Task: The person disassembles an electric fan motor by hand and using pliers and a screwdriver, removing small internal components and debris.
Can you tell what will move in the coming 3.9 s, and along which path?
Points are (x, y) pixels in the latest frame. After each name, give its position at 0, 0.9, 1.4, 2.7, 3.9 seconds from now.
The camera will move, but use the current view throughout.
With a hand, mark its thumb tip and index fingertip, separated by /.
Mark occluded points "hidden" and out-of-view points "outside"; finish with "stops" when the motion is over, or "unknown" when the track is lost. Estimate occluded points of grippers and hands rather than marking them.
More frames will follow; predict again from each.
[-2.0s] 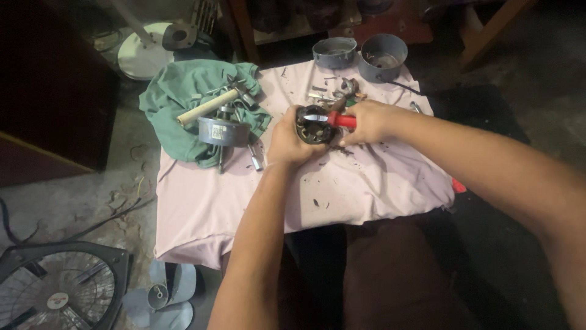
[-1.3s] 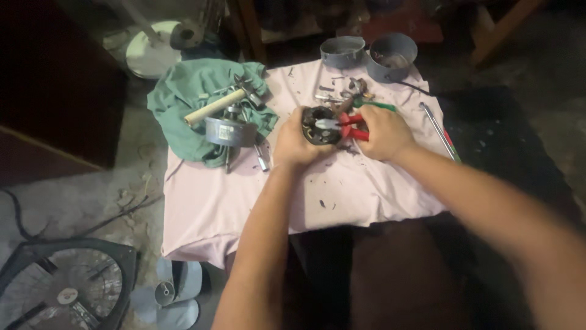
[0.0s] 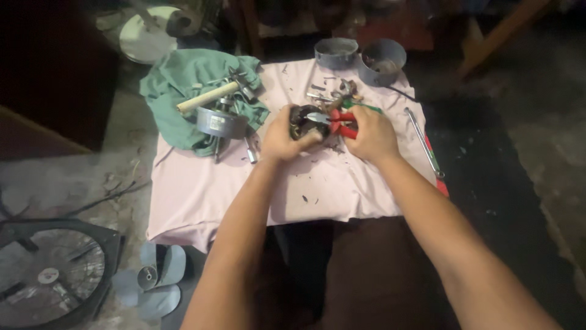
left hand: (321, 138)/(300, 110) (299, 122)/(296, 101) (299, 124)/(291, 96) (313, 157)/(297, 102) (314, 157)/(298, 108)
right hand: (344, 132)/(350, 115) (343, 134)/(348, 116) (342, 132)/(349, 117) (342, 135)/(350, 118) (356, 129)/(344, 126)

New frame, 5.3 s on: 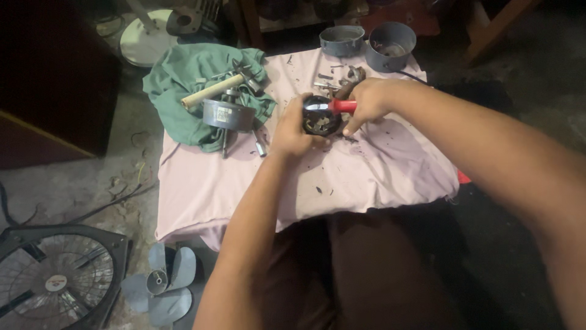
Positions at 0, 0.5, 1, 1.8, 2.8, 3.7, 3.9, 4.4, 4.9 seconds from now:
right hand: (349, 135)/(367, 120) (353, 136)/(355, 113) (364, 115)/(349, 118) (368, 111)/(354, 118) (363, 110)/(348, 116) (352, 132)/(360, 111) (354, 128)/(357, 109) (361, 119)/(358, 111) (366, 108)/(354, 104)

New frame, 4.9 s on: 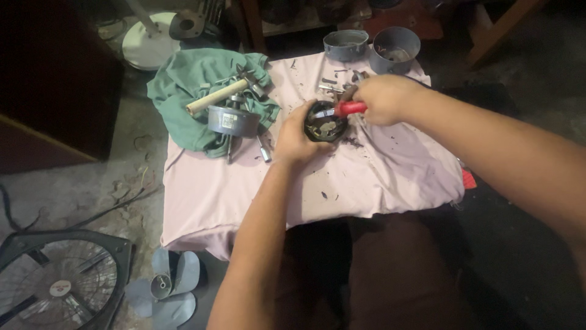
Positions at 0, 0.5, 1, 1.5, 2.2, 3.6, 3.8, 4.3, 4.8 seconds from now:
right hand: (372, 113)/(360, 108) (366, 114)/(355, 112) (362, 117)/(347, 111) (368, 116)/(351, 112) (360, 127)/(349, 105) (364, 118)/(359, 127) (367, 119)/(361, 126) (353, 140)/(365, 117) (358, 142)/(358, 117)

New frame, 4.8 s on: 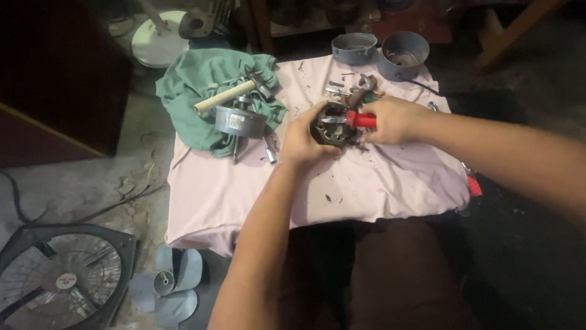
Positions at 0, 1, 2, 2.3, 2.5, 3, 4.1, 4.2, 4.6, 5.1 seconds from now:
right hand: (365, 144)/(366, 119) (370, 135)/(371, 117) (379, 125)/(368, 109) (382, 121)/(375, 123) (377, 126)/(369, 126) (380, 130)/(373, 127) (385, 123)/(365, 124) (385, 118)/(362, 122) (380, 117)/(366, 119) (379, 110)/(372, 118)

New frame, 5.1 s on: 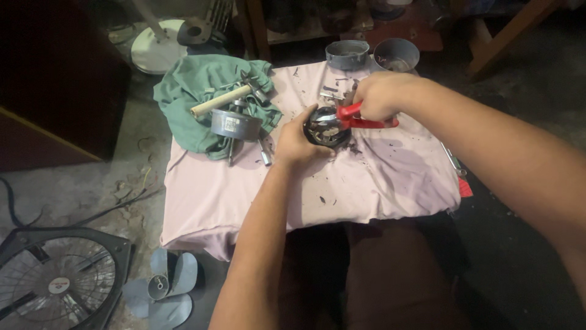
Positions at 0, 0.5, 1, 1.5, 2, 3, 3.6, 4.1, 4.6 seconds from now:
left hand: (333, 157)/(316, 108) (332, 158)/(312, 103) (334, 157)/(311, 102) (334, 157)/(311, 101) (333, 152)/(321, 108) (333, 154)/(321, 113) (335, 151)/(320, 106) (335, 152)/(319, 107) (336, 149)/(328, 106)
right hand: (372, 111)/(366, 119) (362, 111)/(367, 117) (370, 113)/(363, 119) (357, 114)/(359, 112) (357, 123)/(354, 119) (358, 144)/(368, 128) (360, 145)/(372, 130) (355, 147)/(368, 134) (358, 143)/(355, 125)

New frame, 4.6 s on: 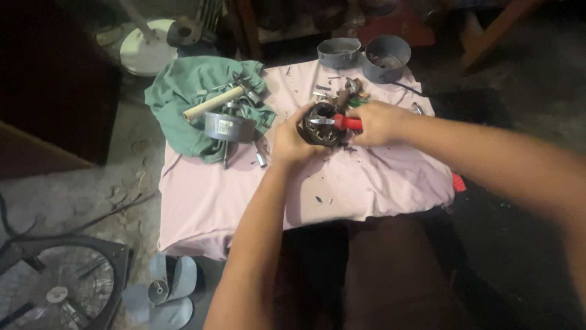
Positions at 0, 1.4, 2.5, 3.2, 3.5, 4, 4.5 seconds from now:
right hand: (354, 144)/(351, 125) (364, 126)/(360, 125) (353, 148)/(359, 123) (366, 131)/(355, 115) (370, 131)/(356, 136) (367, 125)/(355, 131) (366, 124)/(355, 131)

